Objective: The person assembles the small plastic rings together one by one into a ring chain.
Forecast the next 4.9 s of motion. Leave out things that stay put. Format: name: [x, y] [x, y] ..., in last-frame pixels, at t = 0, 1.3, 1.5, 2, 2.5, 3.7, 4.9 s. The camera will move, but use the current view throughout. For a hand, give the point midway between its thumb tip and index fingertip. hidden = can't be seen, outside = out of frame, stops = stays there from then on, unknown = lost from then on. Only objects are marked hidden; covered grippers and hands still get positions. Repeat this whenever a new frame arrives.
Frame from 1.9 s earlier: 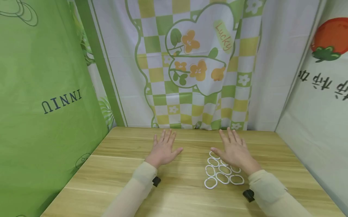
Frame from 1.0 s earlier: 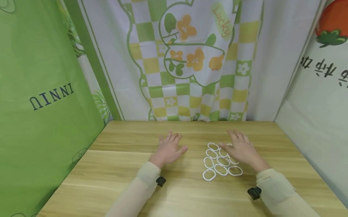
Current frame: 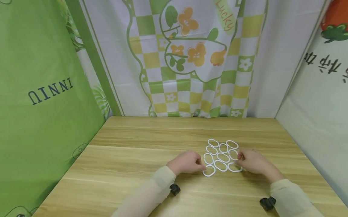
white plastic ring: [209, 171] [199, 178] [198, 178] [198, 163] [195, 155] [201, 151] [190, 145]
white plastic ring: [235, 167] [236, 171] [234, 170] [227, 164] [210, 158] [202, 145] [193, 140]
left hand: [204, 167] [200, 171] [199, 171] [197, 159] [194, 151] [196, 149] [190, 139]
right hand: [238, 160] [239, 165] [238, 164] [229, 157] [213, 150] [206, 140] [230, 134]

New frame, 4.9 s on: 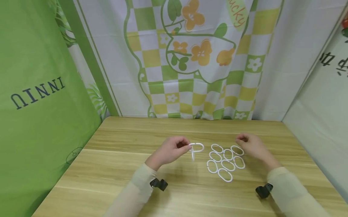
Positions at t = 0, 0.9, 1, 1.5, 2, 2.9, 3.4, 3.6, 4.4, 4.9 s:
white plastic ring: [193, 154] [191, 154] [192, 154] [190, 155] [193, 158] [193, 160] [206, 166] [197, 161] [195, 164] [194, 165]
white plastic ring: [197, 148] [196, 148] [196, 148] [195, 150] [197, 151] [199, 155] [204, 157] [200, 156] [195, 155] [195, 156]
white plastic ring: [237, 150] [237, 156] [236, 156] [226, 149] [207, 154] [204, 156] [204, 150] [202, 149] stops
right hand: [237, 140] [235, 150] [236, 151] [229, 143] [210, 148] [207, 150] [208, 145] [207, 144] [228, 149] [227, 149]

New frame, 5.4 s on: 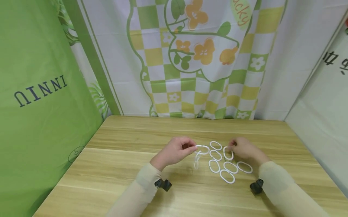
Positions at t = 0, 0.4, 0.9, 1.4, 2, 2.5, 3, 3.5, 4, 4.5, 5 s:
white plastic ring: [196, 164] [196, 164] [203, 166] [203, 165] [204, 168] [204, 167] [200, 168] stops
white plastic ring: [198, 156] [199, 156] [205, 158] [204, 159] [206, 161] [209, 163] [199, 162] [197, 160] [198, 162] stops
white plastic ring: [202, 149] [202, 150] [205, 151] [207, 153] [206, 155] [210, 155] [201, 154] [198, 152] [199, 155] stops
white plastic ring: [228, 153] [222, 152] [212, 152] [210, 152] [209, 153] [208, 149] [204, 145] [202, 144] [204, 147] stops
right hand: [230, 148] [224, 145] [215, 145] [213, 145] [213, 146] [213, 142] [212, 142] [232, 149] [235, 163] [237, 165] [238, 164]

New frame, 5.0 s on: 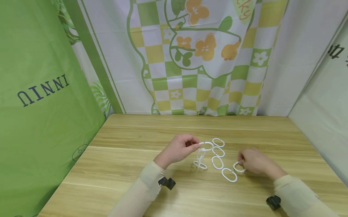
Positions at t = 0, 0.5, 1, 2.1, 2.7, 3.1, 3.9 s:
white plastic ring: [200, 165] [201, 166] [202, 167] [204, 169] [205, 171] [209, 177] [207, 175]
white plastic ring: [200, 161] [201, 162] [203, 165] [208, 167] [210, 169] [213, 174] [209, 169]
white plastic ring: [206, 146] [206, 147] [209, 151] [211, 154] [212, 160] [209, 155] [205, 157]
white plastic ring: [239, 167] [233, 155] [217, 156] [214, 157] [213, 154] [210, 149] [210, 151]
left hand: [202, 146] [203, 146] [205, 148] [207, 152] [208, 153] [207, 151] [206, 150]
right hand: [241, 161] [233, 150] [218, 148] [215, 148] [216, 147] [216, 144] [247, 156]

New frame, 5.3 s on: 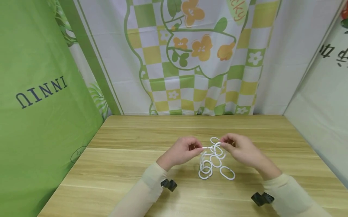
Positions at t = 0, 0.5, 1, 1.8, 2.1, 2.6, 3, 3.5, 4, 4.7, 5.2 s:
white plastic ring: [205, 174] [206, 174] [206, 174] [206, 174] [206, 174] [202, 171] [200, 171] stops
white plastic ring: [206, 168] [206, 168] [206, 169] [208, 170] [207, 168] [205, 162] [201, 163] stops
white plastic ring: [209, 151] [209, 152] [211, 153] [210, 156] [206, 155] [199, 149] hidden hidden hidden hidden hidden
white plastic ring: [219, 150] [215, 149] [215, 149] [209, 146] [207, 144] [202, 140] [200, 140] [200, 141] [200, 142] [201, 145] [203, 147]
white plastic ring: [216, 141] [216, 141] [216, 141] [216, 141] [216, 141] [216, 141] [216, 141] [222, 146] [221, 149] [214, 143] [207, 146]
left hand: [205, 150] [206, 151] [207, 152] [207, 151] [205, 148] [199, 142] [196, 140] [196, 141] [197, 142] [199, 144] [202, 146]
right hand: [222, 144] [218, 143] [218, 143] [216, 141] [215, 142] [219, 135] [221, 139] [223, 141] [224, 145] [216, 137] [210, 140]

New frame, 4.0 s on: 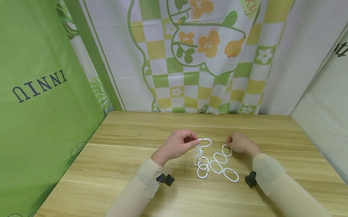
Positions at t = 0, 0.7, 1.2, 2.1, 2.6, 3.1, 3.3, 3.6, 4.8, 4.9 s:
white plastic ring: [204, 143] [205, 146] [208, 148] [212, 152] [206, 151] hidden hidden hidden hidden hidden
white plastic ring: [227, 151] [220, 144] [213, 148] [211, 146] [209, 143] [209, 143] [210, 144] [208, 145] [209, 151] [210, 151]
white plastic ring: [216, 166] [216, 166] [216, 166] [216, 166] [216, 166] [216, 166] [216, 166] [217, 169] [219, 153] [219, 153]
left hand: [201, 142] [203, 144] [206, 147] [207, 149] [204, 146] [204, 145] [204, 146] [204, 145] [207, 150] [207, 150]
right hand: [228, 145] [221, 138] [215, 141] [216, 140] [216, 140] [218, 153] [215, 160] [215, 162] [217, 141] [217, 141]

